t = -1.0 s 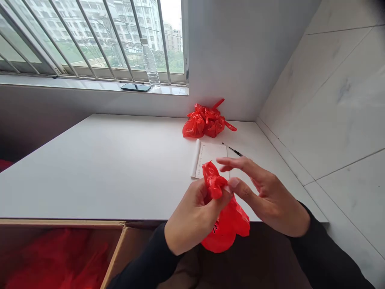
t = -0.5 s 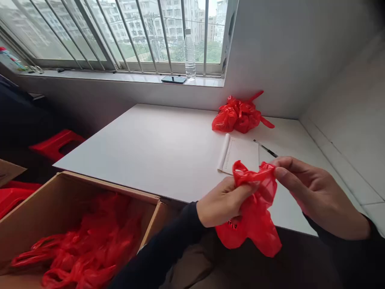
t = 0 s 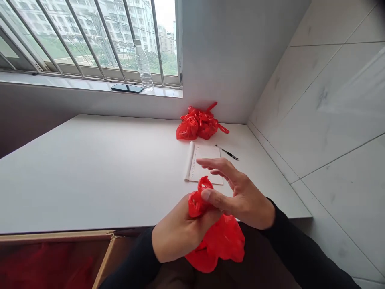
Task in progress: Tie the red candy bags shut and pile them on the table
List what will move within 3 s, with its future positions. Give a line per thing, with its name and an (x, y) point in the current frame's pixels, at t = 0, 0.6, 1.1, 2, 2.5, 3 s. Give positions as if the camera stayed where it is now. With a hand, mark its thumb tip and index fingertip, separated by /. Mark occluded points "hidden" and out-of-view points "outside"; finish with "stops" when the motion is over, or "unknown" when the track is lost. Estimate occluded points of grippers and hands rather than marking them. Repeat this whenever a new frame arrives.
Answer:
red plastic candy bag: (217, 231) (204, 216) (208, 219) (198, 204) (198, 203) (194, 204)
left hand: (223, 205)/(224, 215) (202, 176)/(213, 181) (206, 201)/(213, 186) (166, 196)/(172, 184) (183, 187)/(187, 178) (189, 203)/(195, 182)
right hand: (203, 194)/(197, 173) (221, 187)/(219, 189) (211, 180)/(200, 178) (226, 179)/(228, 183) (213, 181)/(213, 177) (199, 200)/(196, 183)

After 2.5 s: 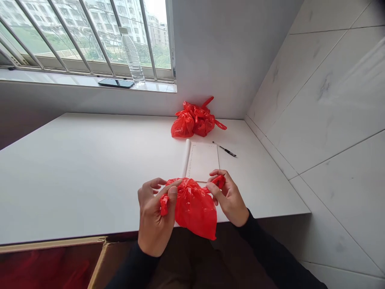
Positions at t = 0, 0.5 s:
left hand: (177, 191)/(181, 180) (185, 206)/(190, 184)
right hand: (209, 183)/(209, 178) (195, 203)/(192, 184)

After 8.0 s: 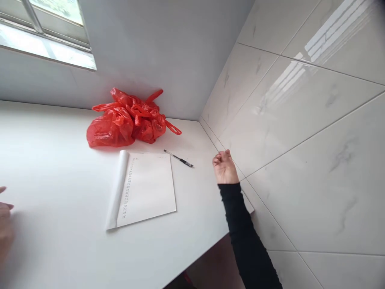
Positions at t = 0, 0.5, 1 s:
red plastic candy bag: (110, 128) (110, 128) (103, 139)
right hand: (219, 156)/(224, 155) (137, 117)/(141, 116) (118, 123)/(116, 120)

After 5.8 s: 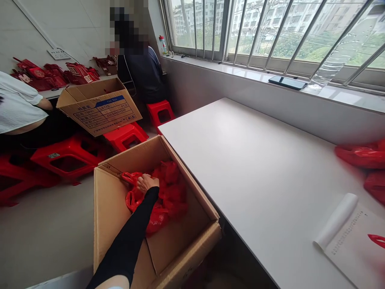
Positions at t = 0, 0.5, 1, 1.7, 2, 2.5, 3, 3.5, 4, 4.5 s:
red plastic candy bag: hidden hidden outside outside outside outside outside (373, 286) outside outside
left hand: (157, 173)/(152, 172) (168, 175)/(168, 172) (355, 209)/(360, 192) (346, 198)/(333, 198) outside outside outside (384, 259)/(338, 223) outside/(364, 228) outside/(384, 243)

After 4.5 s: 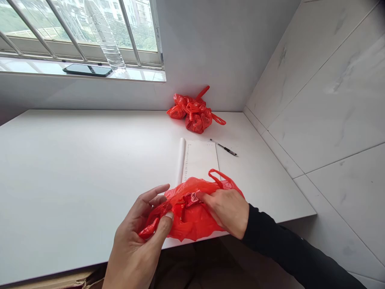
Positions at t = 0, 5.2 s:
red plastic candy bag: (191, 211) (197, 282)
left hand: (173, 207)/(166, 191) (192, 266)/(200, 248)

